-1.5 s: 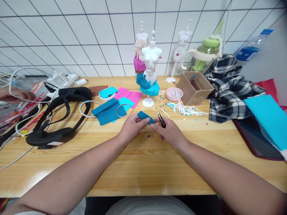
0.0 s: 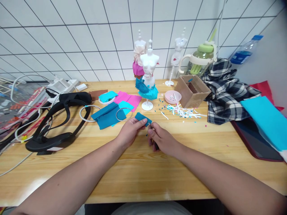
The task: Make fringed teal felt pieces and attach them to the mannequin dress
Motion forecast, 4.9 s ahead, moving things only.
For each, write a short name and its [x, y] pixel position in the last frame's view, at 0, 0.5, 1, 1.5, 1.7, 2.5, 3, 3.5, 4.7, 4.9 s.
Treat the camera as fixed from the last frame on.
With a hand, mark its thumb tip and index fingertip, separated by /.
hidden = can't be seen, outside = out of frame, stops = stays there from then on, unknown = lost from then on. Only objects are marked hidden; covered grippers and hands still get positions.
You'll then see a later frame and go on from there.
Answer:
black thread snips: [152, 133] [152, 126] [153, 126] [153, 126] [153, 127] [153, 132] [153, 134] [153, 128] [159, 125] [162, 124]
right hand: [148, 131]/[149, 133] [152, 127]/[154, 134] [153, 126]/[155, 134] [152, 128]/[156, 135] [152, 127]/[157, 135] [148, 129]/[149, 133] [148, 130]/[150, 135] [153, 127]/[154, 134] [151, 129]/[152, 130] [151, 128]/[154, 127]

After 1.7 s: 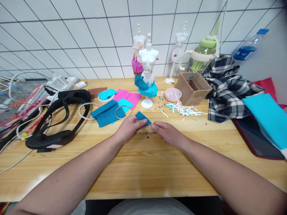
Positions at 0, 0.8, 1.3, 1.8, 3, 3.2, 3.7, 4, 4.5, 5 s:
black thread snips: [152, 125] [152, 130] [153, 132] [152, 126] [159, 123] [161, 122] [151, 126] [152, 131] stops
right hand: [151, 126]/[156, 133] [147, 127]/[148, 131] [147, 128]/[149, 133] [152, 125]/[154, 132] [150, 127]/[151, 128] [151, 127]/[153, 125] [150, 126]/[150, 130] stops

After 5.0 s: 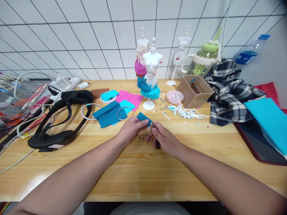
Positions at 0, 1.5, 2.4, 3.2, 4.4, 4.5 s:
small teal felt piece: [144, 118] [129, 110] [139, 114] [148, 123] [154, 125] [151, 129]
black thread snips: [155, 133] [183, 110] [172, 105] [195, 117] stops
left hand: [150, 121]/[149, 123] [136, 111]/[135, 111] [144, 117]/[138, 110] [150, 126]/[149, 122] [141, 121]/[145, 122] [133, 115]/[147, 121]
right hand: [151, 127]/[152, 133] [167, 113]/[163, 118] [162, 116]/[157, 115] [149, 133]/[152, 117] [164, 119]/[164, 117] [161, 122]/[161, 121]

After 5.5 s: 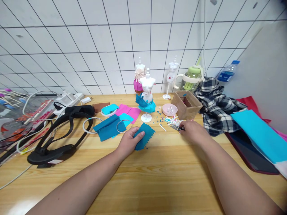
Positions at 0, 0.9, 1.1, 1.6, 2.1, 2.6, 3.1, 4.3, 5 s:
black thread snips: [178, 127] [160, 141] [161, 139] [159, 140] [160, 141] [159, 140] [159, 141] [160, 142] [155, 136]
left hand: [146, 132]/[145, 133] [147, 135]/[148, 137] [148, 135]/[148, 137] [149, 136]/[149, 138] [149, 135]/[149, 137] [150, 136]/[149, 138] [150, 136]/[149, 138] [148, 134]/[149, 135] [147, 133]/[146, 127]
right hand: [181, 131]/[180, 129] [160, 132]/[163, 142] [160, 132]/[164, 141] [159, 133]/[162, 141] [161, 134]/[164, 142] [160, 133]/[162, 141] [159, 133]/[162, 142] [160, 133]/[164, 144] [156, 136]/[160, 145]

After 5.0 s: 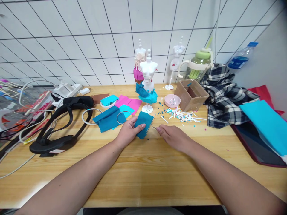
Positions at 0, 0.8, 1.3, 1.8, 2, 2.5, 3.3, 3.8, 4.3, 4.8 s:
small teal felt piece: [144, 124] [142, 126] [143, 129] [142, 127] [141, 127] [142, 128] [143, 128] [144, 130] [141, 126] [142, 126]
black thread snips: [155, 128] [150, 134] [149, 135] [149, 135] [149, 134] [149, 135] [148, 135] [150, 137] [148, 135] [148, 135]
left hand: [147, 125]/[147, 119] [145, 123]/[144, 119] [144, 125]/[145, 120] [142, 121]/[144, 122] [141, 119]/[143, 121] [142, 120]/[144, 123] [143, 121]/[145, 125] [146, 124]/[149, 126] [142, 118]/[143, 119] [142, 119]/[144, 119]
right hand: [157, 128]/[161, 137] [152, 133]/[156, 142] [150, 134]/[155, 142] [150, 135]/[155, 143] [151, 133]/[157, 143] [150, 134]/[156, 144] [149, 135]/[155, 144] [149, 136]/[157, 145] [148, 136]/[155, 145] [147, 136]/[154, 146]

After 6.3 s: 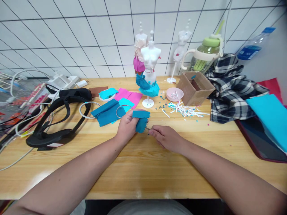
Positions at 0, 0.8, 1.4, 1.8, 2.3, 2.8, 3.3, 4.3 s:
left hand: [142, 113]/[144, 112] [145, 115]/[147, 114] [144, 114]/[146, 113] [143, 114]/[146, 112] [148, 117]/[150, 119] [148, 118]/[150, 120] [149, 119]/[151, 121] [135, 112]/[139, 108]

